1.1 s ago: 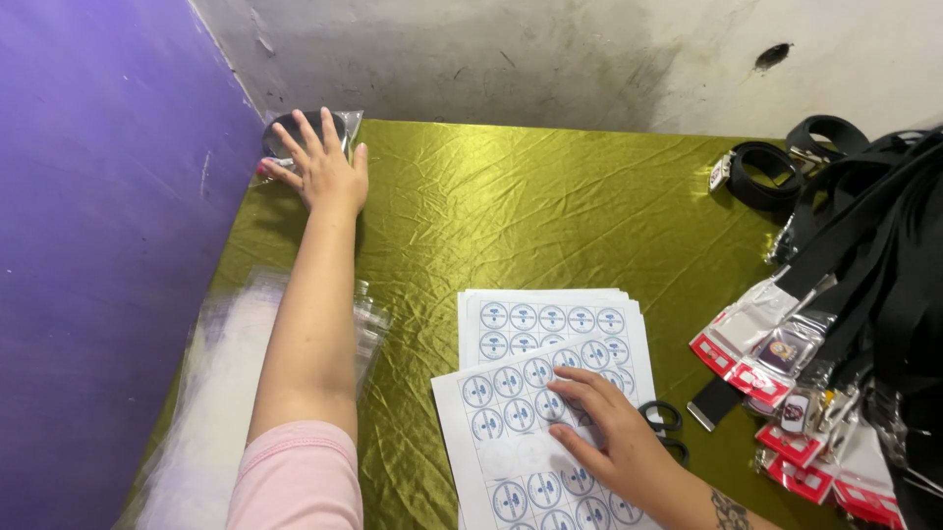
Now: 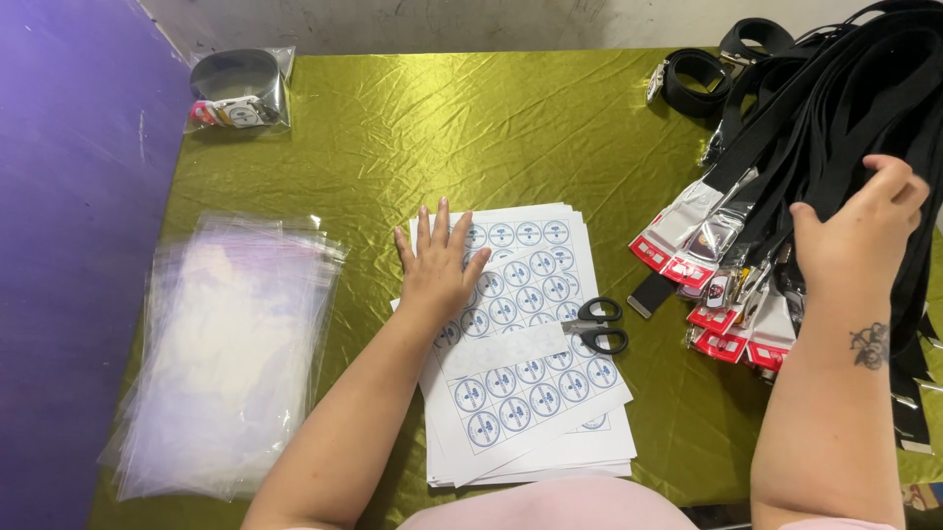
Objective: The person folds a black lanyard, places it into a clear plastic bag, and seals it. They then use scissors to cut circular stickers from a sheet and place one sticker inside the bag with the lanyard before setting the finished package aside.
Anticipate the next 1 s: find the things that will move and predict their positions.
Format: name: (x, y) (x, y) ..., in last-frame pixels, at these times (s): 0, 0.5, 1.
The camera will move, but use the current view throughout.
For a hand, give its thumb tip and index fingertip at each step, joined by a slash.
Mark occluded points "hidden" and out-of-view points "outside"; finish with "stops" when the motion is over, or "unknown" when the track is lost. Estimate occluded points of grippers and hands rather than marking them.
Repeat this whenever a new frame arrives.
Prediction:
black lanyard with plastic-wrapped buckle: (852, 177) (850, 126) (632, 181)
left hand: (487, 249)/(467, 212) (512, 238)/(493, 190) (496, 250)/(501, 237)
right hand: (797, 210)/(861, 173) (869, 130)/(893, 102) (639, 188)/(645, 168)

